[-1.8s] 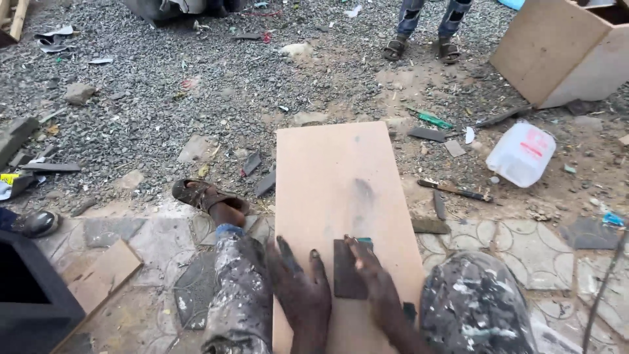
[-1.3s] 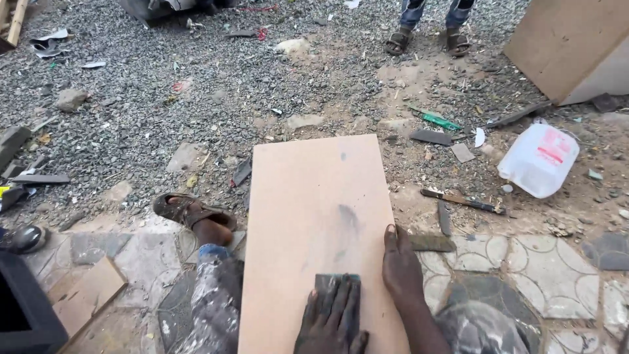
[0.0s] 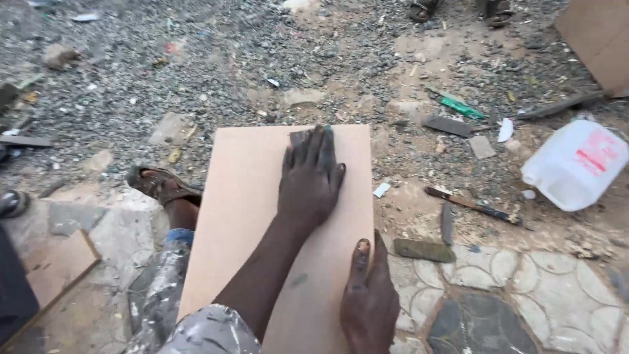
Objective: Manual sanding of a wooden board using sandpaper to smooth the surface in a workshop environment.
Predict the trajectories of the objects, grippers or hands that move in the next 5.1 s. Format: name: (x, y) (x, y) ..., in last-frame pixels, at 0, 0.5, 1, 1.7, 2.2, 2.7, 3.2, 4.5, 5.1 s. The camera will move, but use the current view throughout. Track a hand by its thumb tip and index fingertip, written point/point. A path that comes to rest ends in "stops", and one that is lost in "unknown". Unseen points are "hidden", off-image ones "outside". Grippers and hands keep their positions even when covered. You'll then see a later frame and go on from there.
light wooden board: (287, 261) (286, 257) (272, 263) (290, 267) (288, 270) (297, 261) (279, 278) (290, 230) (287, 221)
dark folded sandpaper piece: (311, 149) (312, 192) (302, 160) (270, 133) (224, 220) outside (189, 314) outside outside
left hand: (340, 167)/(326, 131) (346, 220)/(328, 179) (334, 180)/(316, 143) (300, 147)/(283, 117) (254, 243)/(236, 194) outside/(250, 353) (232, 328)/(206, 288) outside/(275, 343) outside/(315, 353)
right hand: (366, 249)/(375, 235) (361, 251)/(378, 238) (352, 253)/(367, 240) (358, 260)/(388, 248) (322, 272)/(372, 245) (289, 266)/(314, 223) (348, 327)/(362, 317) (365, 321)/(375, 312) (385, 331)/(366, 302)

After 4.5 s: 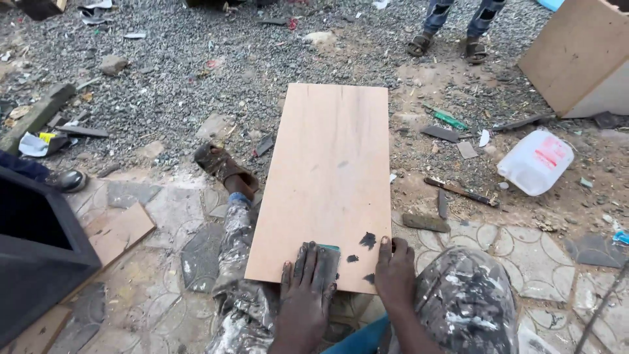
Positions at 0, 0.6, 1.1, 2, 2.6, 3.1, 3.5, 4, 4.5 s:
light wooden board: (327, 179) (327, 170) stops
dark folded sandpaper piece: (318, 266) (347, 270) (360, 265) (327, 253) (348, 222) (359, 230) (356, 228) (351, 236) (355, 202)
left hand: (331, 285)/(321, 254) (362, 293)/(353, 255) (373, 292)/(368, 257) (325, 268)/(330, 244) (352, 223)/(343, 217) (362, 232)/(353, 228) (359, 233)/(348, 228) (351, 241)/(339, 224) (355, 204)/(347, 182)
right hand: (387, 242)/(393, 243) (403, 246)/(387, 232) (412, 249)/(388, 234) (401, 243)/(380, 235) (384, 234)/(384, 233) (386, 233)/(383, 232) (386, 230)/(381, 230) (383, 234)/(382, 233) (383, 236)/(382, 232)

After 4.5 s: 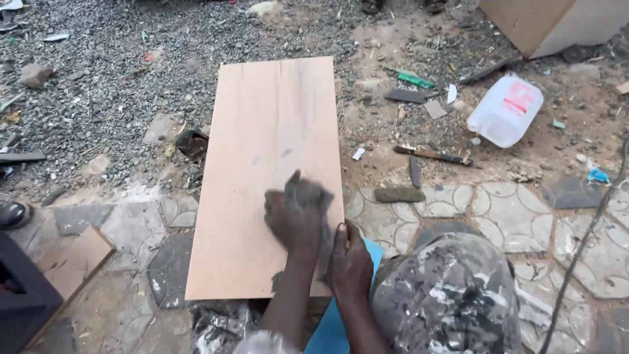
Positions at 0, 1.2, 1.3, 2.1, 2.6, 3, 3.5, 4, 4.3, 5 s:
dark folded sandpaper piece: (311, 198) (313, 197) (315, 225) (313, 229) (311, 245) (308, 245) (299, 188) (313, 209) (307, 186) (308, 230)
left hand: (310, 200)/(299, 178) (305, 194)/(300, 192) (317, 220)/(301, 224) (314, 232)/(291, 226) (305, 253)/(299, 245) (303, 256)/(296, 247) (293, 195)/(285, 190) (311, 212)/(294, 211) (309, 184)/(291, 185) (297, 229)/(287, 230)

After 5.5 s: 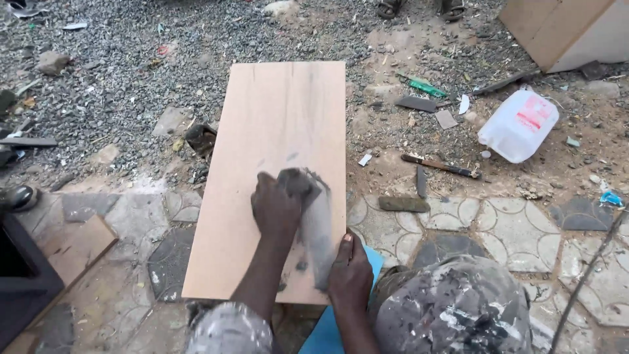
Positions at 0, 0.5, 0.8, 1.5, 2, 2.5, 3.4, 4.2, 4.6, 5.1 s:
light wooden board: (276, 172) (276, 171) (275, 173) (278, 172) (263, 180) (271, 172) (268, 172) (268, 170) (266, 167) (272, 169)
dark folded sandpaper piece: (299, 189) (308, 210) (305, 193) (262, 185) (250, 194) (263, 192) (246, 279) (259, 264) (269, 252) (267, 243)
left hand: (294, 191)/(284, 182) (309, 214)/(283, 200) (304, 193)/(284, 191) (259, 178)/(254, 169) (272, 197)/(245, 195) (275, 198)/(261, 187) (245, 264)/(226, 236) (270, 248)/(244, 223) (280, 241)/(252, 217) (286, 237)/(258, 211)
right hand: (348, 240)/(344, 235) (347, 237)/(344, 236) (350, 237)/(349, 231) (289, 259)/(299, 232) (366, 197)/(395, 190) (342, 244)/(343, 232) (325, 232)/(335, 221) (300, 228)/(333, 202) stops

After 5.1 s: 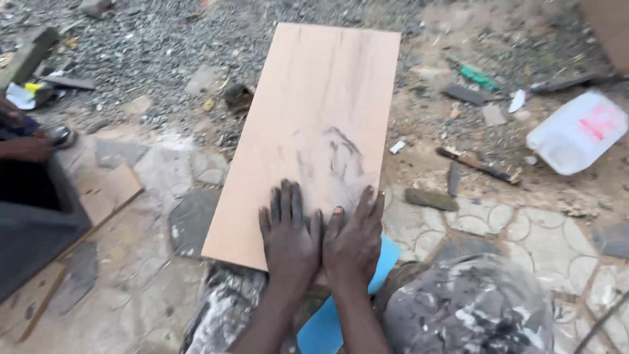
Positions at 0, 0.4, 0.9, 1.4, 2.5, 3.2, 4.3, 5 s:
dark folded sandpaper piece: (299, 221) (296, 214) (294, 163) (296, 188) (287, 179) (279, 231) (281, 202) (271, 190)
left hand: (319, 218)/(293, 187) (318, 208)/(293, 180) (300, 143)/(276, 124) (311, 178)/(289, 151) (299, 168)/(288, 150) (294, 220)/(269, 194) (309, 195)/(277, 163) (279, 153)/(239, 144)

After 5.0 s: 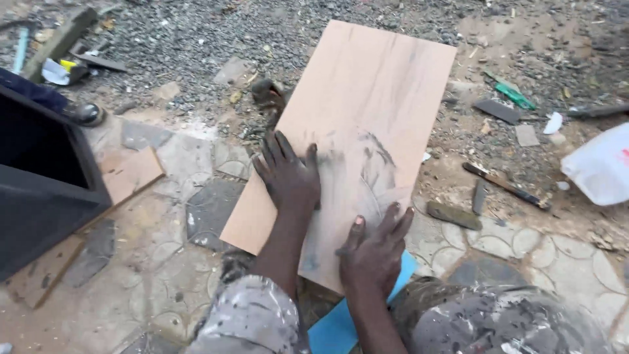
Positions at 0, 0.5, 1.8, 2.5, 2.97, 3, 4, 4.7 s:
dark folded sandpaper piece: (300, 185) (274, 176) (337, 215) (336, 245) (326, 224) (327, 209) (324, 199) (332, 186)
left hand: (313, 149)/(275, 134) (288, 148)/(247, 143) (355, 211)/(343, 190) (347, 234)/(334, 214) (348, 228)/(337, 204) (342, 212)/(333, 189) (344, 194)/(320, 172) (355, 183)/(331, 154)
right hand: (358, 223)/(397, 207) (375, 277)/(420, 280) (370, 267)/(337, 264) (369, 262)/(345, 267) (364, 269)/(337, 271) (363, 271)/(334, 270) (369, 271)/(341, 266) (370, 277)/(343, 271)

